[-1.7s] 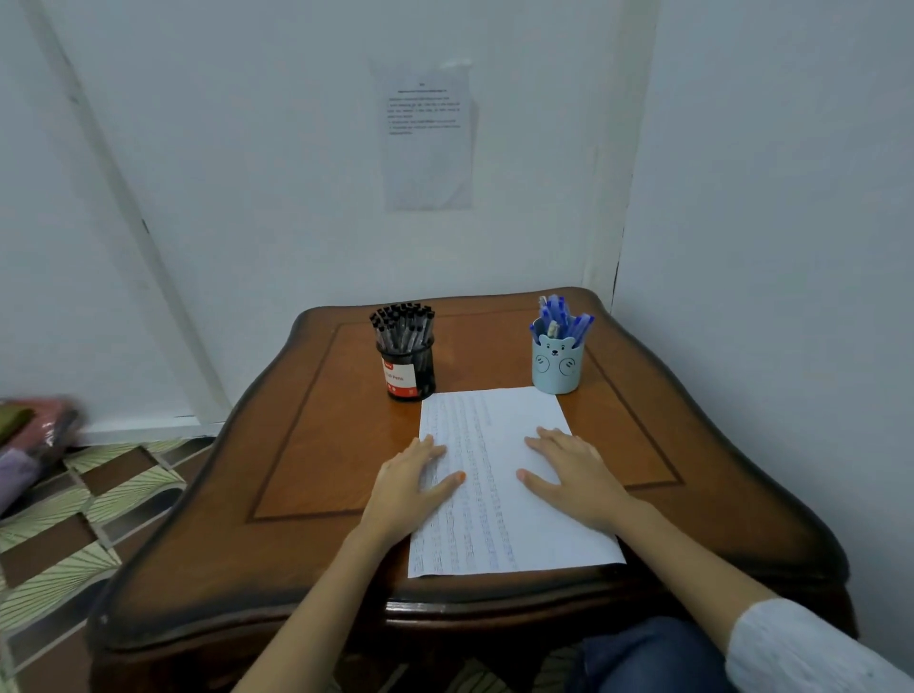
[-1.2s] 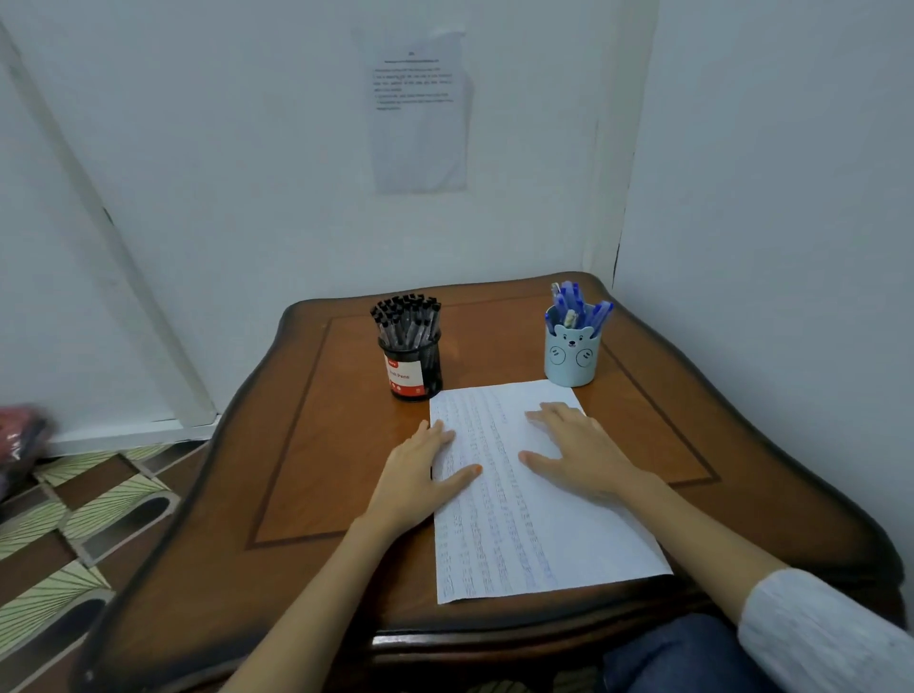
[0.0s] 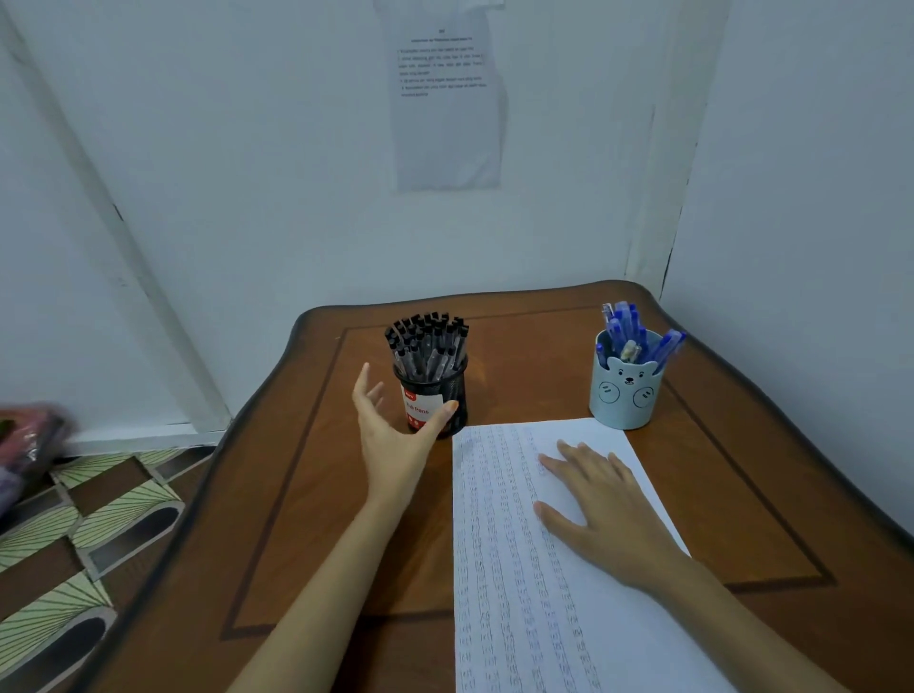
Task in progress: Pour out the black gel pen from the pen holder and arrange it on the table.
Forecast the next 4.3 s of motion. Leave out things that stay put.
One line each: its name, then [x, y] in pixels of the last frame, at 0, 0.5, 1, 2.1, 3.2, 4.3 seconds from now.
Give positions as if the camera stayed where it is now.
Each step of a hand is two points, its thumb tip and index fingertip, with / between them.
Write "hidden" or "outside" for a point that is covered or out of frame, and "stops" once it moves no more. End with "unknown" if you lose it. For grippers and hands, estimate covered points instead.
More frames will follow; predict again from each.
black mesh pen holder: [434, 400] [417, 416] [324, 475] [265, 514] [154, 511] [216, 477]
bunch of black gel pens: [428, 350] [413, 363] [361, 445] [349, 518] [340, 528] [333, 534]
left hand: [454, 403]/[373, 363] [447, 407]/[380, 358] [355, 503]/[330, 416] [263, 568]/[284, 474] [180, 555]/[163, 470] [264, 506]/[170, 445]
right hand: [534, 497]/[536, 447] [530, 504]/[535, 457] [380, 490]/[427, 384] [380, 571]/[357, 426] [365, 587]/[356, 466] [335, 615]/[349, 480]

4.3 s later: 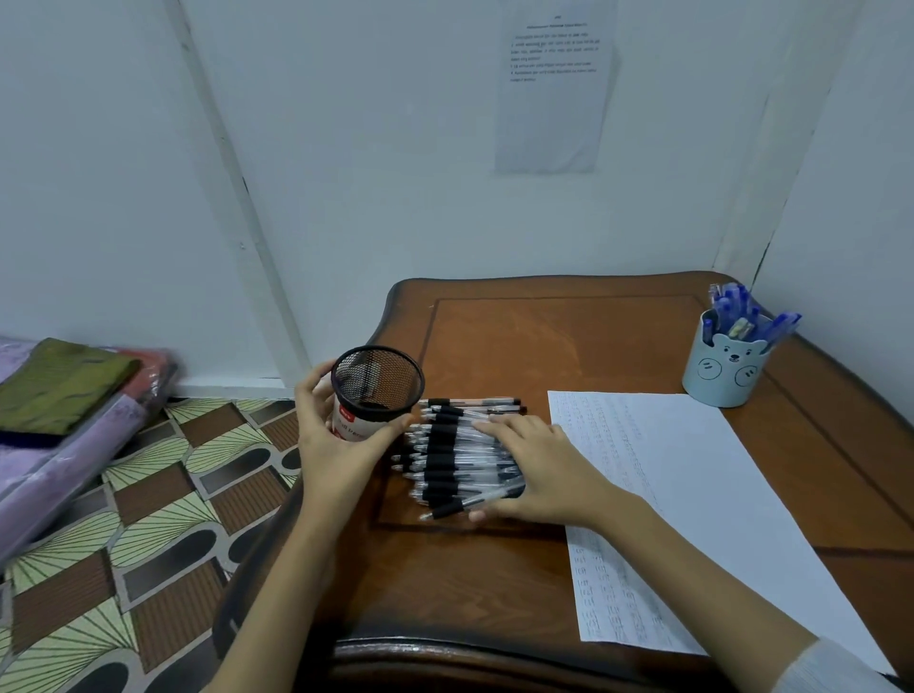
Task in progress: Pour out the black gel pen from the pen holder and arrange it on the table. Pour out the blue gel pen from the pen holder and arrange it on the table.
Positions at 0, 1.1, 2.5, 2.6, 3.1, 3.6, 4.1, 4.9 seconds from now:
black mesh pen holder: [373, 396] [370, 398] [531, 330] [537, 333] [535, 344] stops
bunch of black gel pens: [460, 457] [462, 461] [481, 464] stops
light blue bear pen holder: [725, 367] [725, 367] [725, 367] [725, 367] [725, 367] [728, 365] [849, 385] outside
bunch of blue gel pens: [743, 317] [743, 317] [743, 317] [743, 317] [743, 317] [744, 317] [818, 356] [894, 490]
left hand: [412, 423]/[345, 364] [414, 420]/[335, 363] [557, 334]/[506, 293] [566, 338]/[515, 297] [581, 338]/[505, 294] [691, 442]/[639, 401] [696, 447]/[646, 406] outside/[884, 452]
right hand: [467, 519]/[470, 417] [452, 514]/[466, 419] [611, 419]/[602, 388] [610, 421]/[602, 392] [666, 406]/[648, 396] [704, 373]/[762, 332] [796, 410]/[847, 353] outside

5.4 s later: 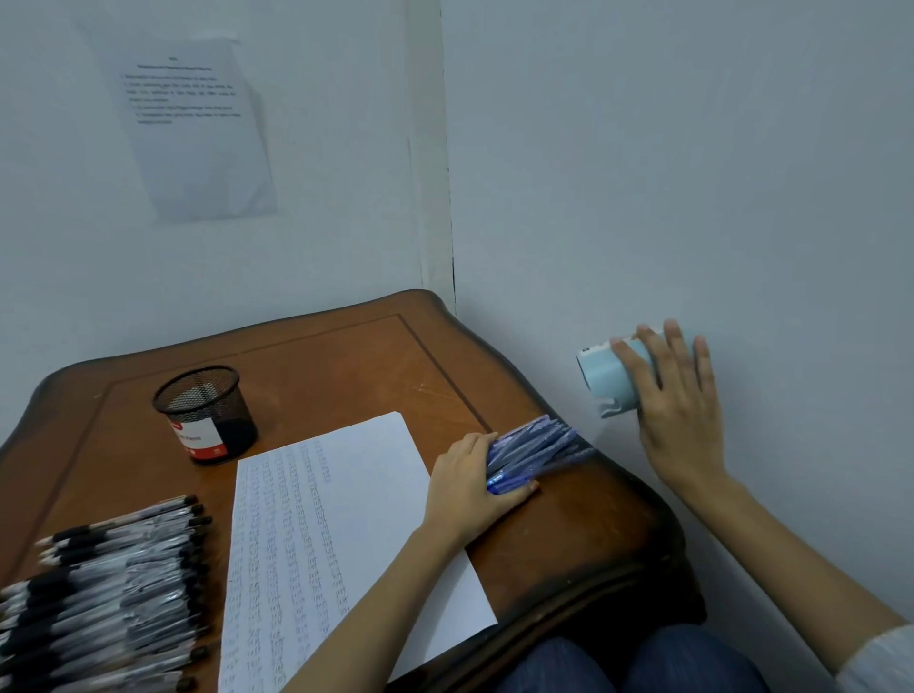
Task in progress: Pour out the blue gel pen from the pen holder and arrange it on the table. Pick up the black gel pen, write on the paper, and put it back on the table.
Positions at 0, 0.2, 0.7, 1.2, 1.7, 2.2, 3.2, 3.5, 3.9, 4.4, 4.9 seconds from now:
light blue bear pen holder: [621, 374] [603, 381] [601, 395] [563, 373] [418, 366] [387, 369] stops
bunch of blue gel pens: [531, 453] [538, 459] [544, 466] [518, 473] stops
black gel pen: hidden hidden hidden hidden hidden hidden hidden [126, 564] [136, 546] [369, 441] [379, 458]
left hand: [542, 482]/[507, 434] [550, 492]/[503, 423] [560, 472]/[516, 404] [439, 421]/[423, 399] [351, 446]/[339, 424] [350, 447]/[338, 425] [54, 611]/[51, 560] [69, 612]/[65, 553] [66, 619]/[63, 553] [239, 520]/[235, 473] [304, 512]/[302, 475]
right hand: [651, 395]/[629, 337] [628, 408]/[619, 341] [578, 431]/[617, 371] [535, 400]/[578, 350] [399, 388]/[434, 342] [372, 398]/[404, 352] [168, 542]/[181, 538] [174, 540]/[179, 538] [177, 517]/[177, 525] [362, 365]/[335, 373] [367, 404]/[328, 433]

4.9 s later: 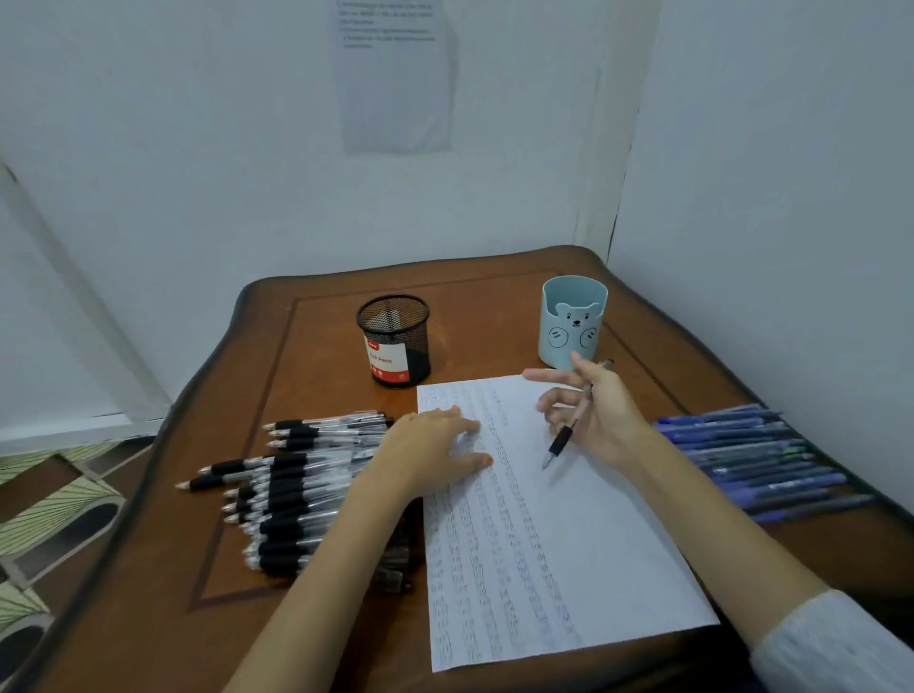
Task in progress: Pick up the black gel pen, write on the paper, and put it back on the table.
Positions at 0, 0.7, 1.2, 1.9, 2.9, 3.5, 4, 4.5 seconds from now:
black gel pen: [576, 416] [543, 385] [550, 381] [552, 384] [553, 383] [555, 383] [531, 380] [503, 380]
right hand: [565, 356]/[524, 380] [510, 369]/[511, 385] [514, 384]/[531, 406] [516, 393]/[534, 407] [522, 396]/[540, 405] [539, 350]/[524, 365] [510, 377]/[518, 347] [495, 370]/[495, 367]

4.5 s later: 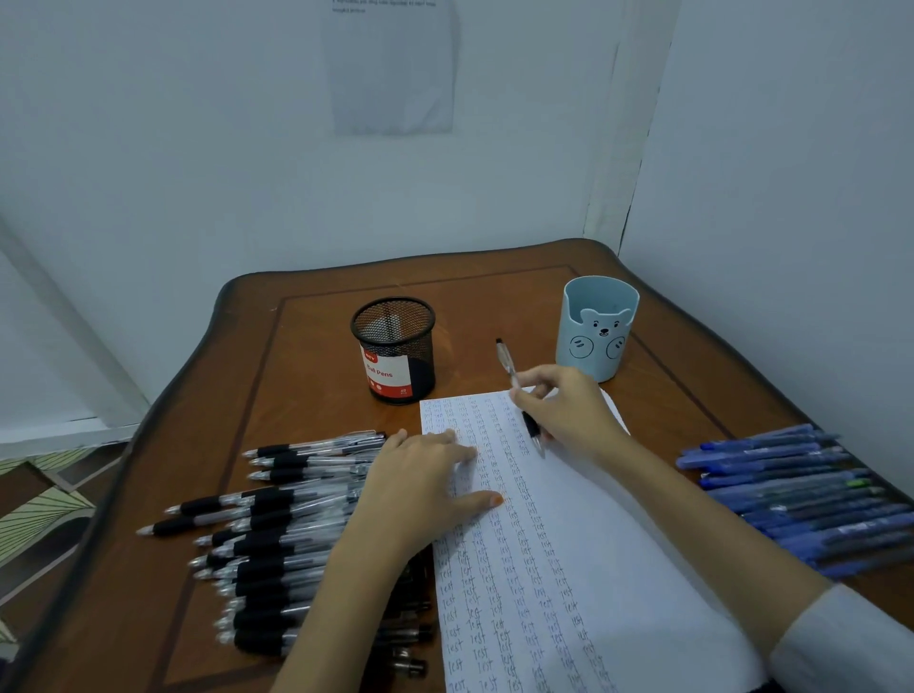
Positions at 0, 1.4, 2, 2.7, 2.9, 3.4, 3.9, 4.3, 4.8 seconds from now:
black gel pen: [520, 396] [498, 370] stops
black gel pen: hidden [355, 465] [538, 404] [624, 458] [623, 448] [594, 399] [578, 396] stops
left hand: [507, 491]/[483, 434] [332, 434]/[333, 416] [373, 437]/[374, 415] [507, 476]/[504, 466] [502, 470]/[501, 464] [497, 480]/[499, 463] [498, 486]/[503, 458] stops
right hand: [512, 385]/[511, 381] [402, 461]/[387, 443] [564, 335]/[545, 340] [638, 371]/[605, 371] [614, 382]/[592, 358] [551, 368]/[557, 406] [532, 408]/[552, 432] [525, 413]/[547, 433] [531, 417]/[556, 433]

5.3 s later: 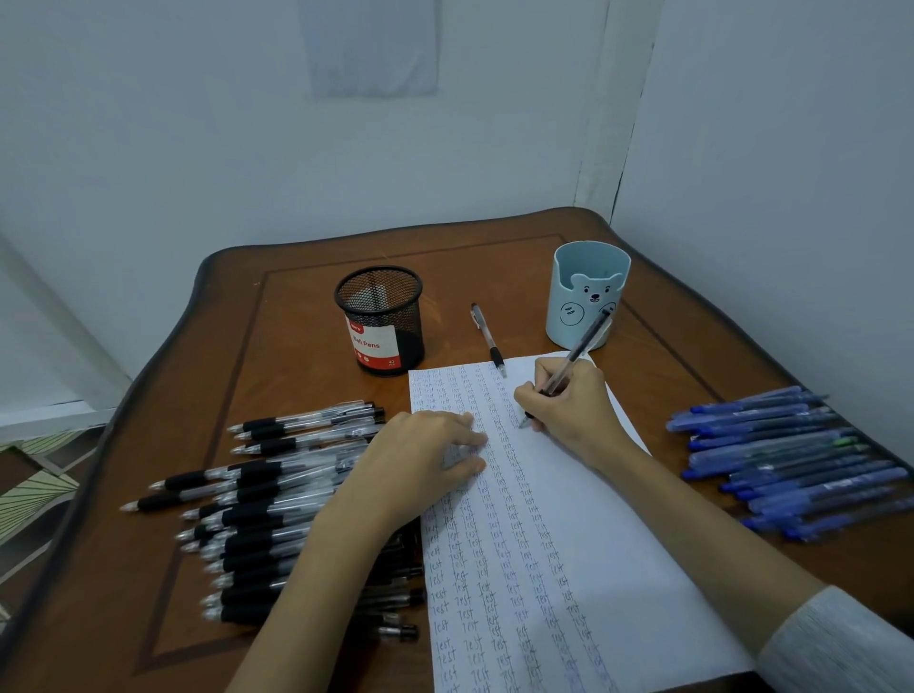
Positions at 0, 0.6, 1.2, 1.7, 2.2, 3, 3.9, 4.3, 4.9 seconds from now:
black gel pen: [566, 367] [569, 364] [540, 379] [546, 382] [498, 333] [497, 341] stops
black gel pen: hidden hidden hidden hidden hidden hidden [336, 474] [436, 405] [633, 434]
left hand: [489, 455]/[494, 423] [488, 455]/[495, 424] [490, 457]/[477, 411] [489, 456]/[478, 410] [487, 460]/[478, 409] [490, 466]/[478, 415] [296, 497]/[309, 459] [308, 497]/[319, 462] [517, 515]/[502, 471]
right hand: [524, 387]/[544, 401] [527, 381]/[546, 396] [526, 352]/[518, 348] [529, 350]/[524, 360] [483, 330]/[484, 324] [495, 341]/[496, 345] [374, 450]/[389, 474] [484, 347]/[467, 360] [621, 351]/[590, 340]

